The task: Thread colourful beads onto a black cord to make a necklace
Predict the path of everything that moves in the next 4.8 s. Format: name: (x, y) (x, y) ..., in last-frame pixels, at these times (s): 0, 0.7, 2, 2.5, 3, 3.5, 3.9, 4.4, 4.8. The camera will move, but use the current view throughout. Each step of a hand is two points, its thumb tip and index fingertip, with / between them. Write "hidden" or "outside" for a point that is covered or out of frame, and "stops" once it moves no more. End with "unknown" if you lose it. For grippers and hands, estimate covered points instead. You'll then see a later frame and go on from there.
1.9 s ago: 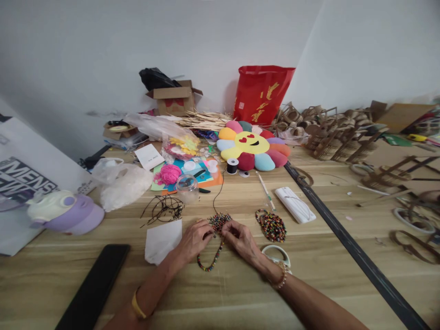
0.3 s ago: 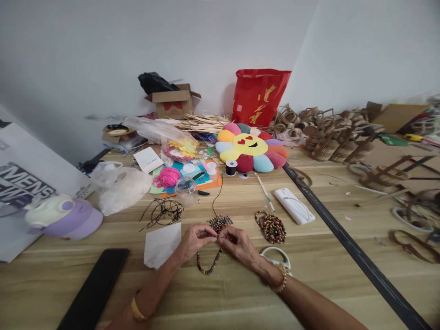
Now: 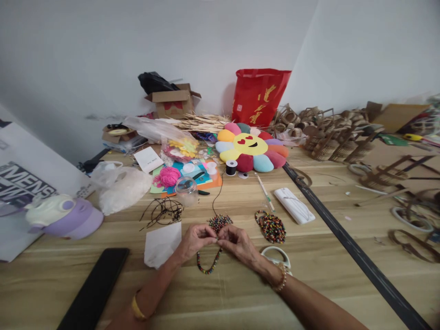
left hand: (218, 242)/(215, 240) (218, 236)/(216, 239) (212, 233)/(215, 235) (211, 232)/(215, 234) (215, 235)/(215, 233) (217, 237)/(216, 234) stops
right hand: (217, 242)/(220, 240) (217, 241)/(219, 240) (221, 234)/(223, 235) (222, 234)/(223, 236) (221, 235)/(222, 239) stops

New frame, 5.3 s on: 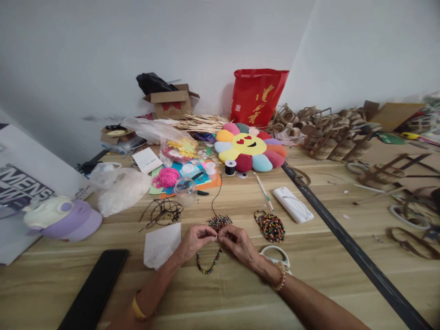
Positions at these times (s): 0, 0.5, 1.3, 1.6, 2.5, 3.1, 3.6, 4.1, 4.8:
black cord strung with colourful beads: (208, 270) (208, 270) (208, 271) (207, 271) (210, 268) (214, 262) (212, 264) (211, 264) (210, 257)
left hand: (218, 240)/(217, 238) (217, 238)/(219, 238) (218, 235)/(217, 240) (200, 226)/(200, 229) (198, 238)/(199, 241) (223, 237)/(219, 239) (222, 241)/(218, 243) (218, 240)/(216, 243) (211, 242)/(213, 244)

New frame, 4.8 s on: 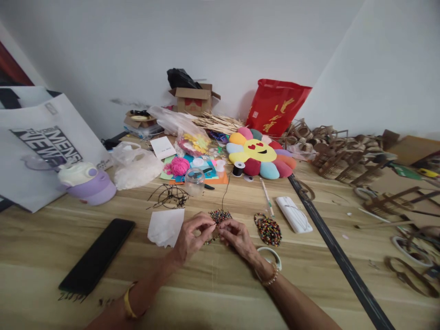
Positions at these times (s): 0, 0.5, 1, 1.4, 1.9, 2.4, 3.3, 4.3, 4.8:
left hand: (214, 226)/(215, 229) (214, 227)/(215, 229) (212, 225)/(212, 227) (210, 227)/(210, 228) (209, 223)/(208, 225) (210, 221)/(208, 225) (216, 226)/(214, 229) (217, 225)/(213, 228) (217, 232)/(216, 233)

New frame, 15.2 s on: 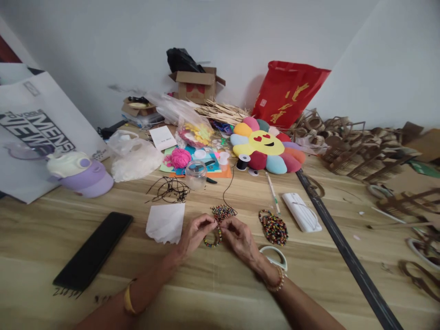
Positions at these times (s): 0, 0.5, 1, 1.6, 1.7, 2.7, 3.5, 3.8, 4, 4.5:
black cord strung with colourful beads: (212, 241) (216, 236) (220, 239) (222, 236) (221, 236) (219, 239) (218, 240) (213, 239) stops
left hand: (217, 224)/(216, 228) (218, 224)/(215, 228) (220, 228)/(217, 231) (219, 229)/(216, 235) (219, 229)/(216, 234) (220, 239)/(214, 241) (221, 242)/(219, 247) (218, 232)/(214, 238) (219, 231)/(215, 235) (220, 235)/(220, 237)
right hand: (221, 229)/(221, 232) (221, 229)/(219, 232) (222, 231)/(221, 235) (223, 231)/(223, 236) (222, 231)/(222, 235) (222, 235)/(219, 236) (221, 236)/(216, 233) (218, 237)/(219, 233) (216, 236)/(219, 239) (218, 233)/(217, 230)

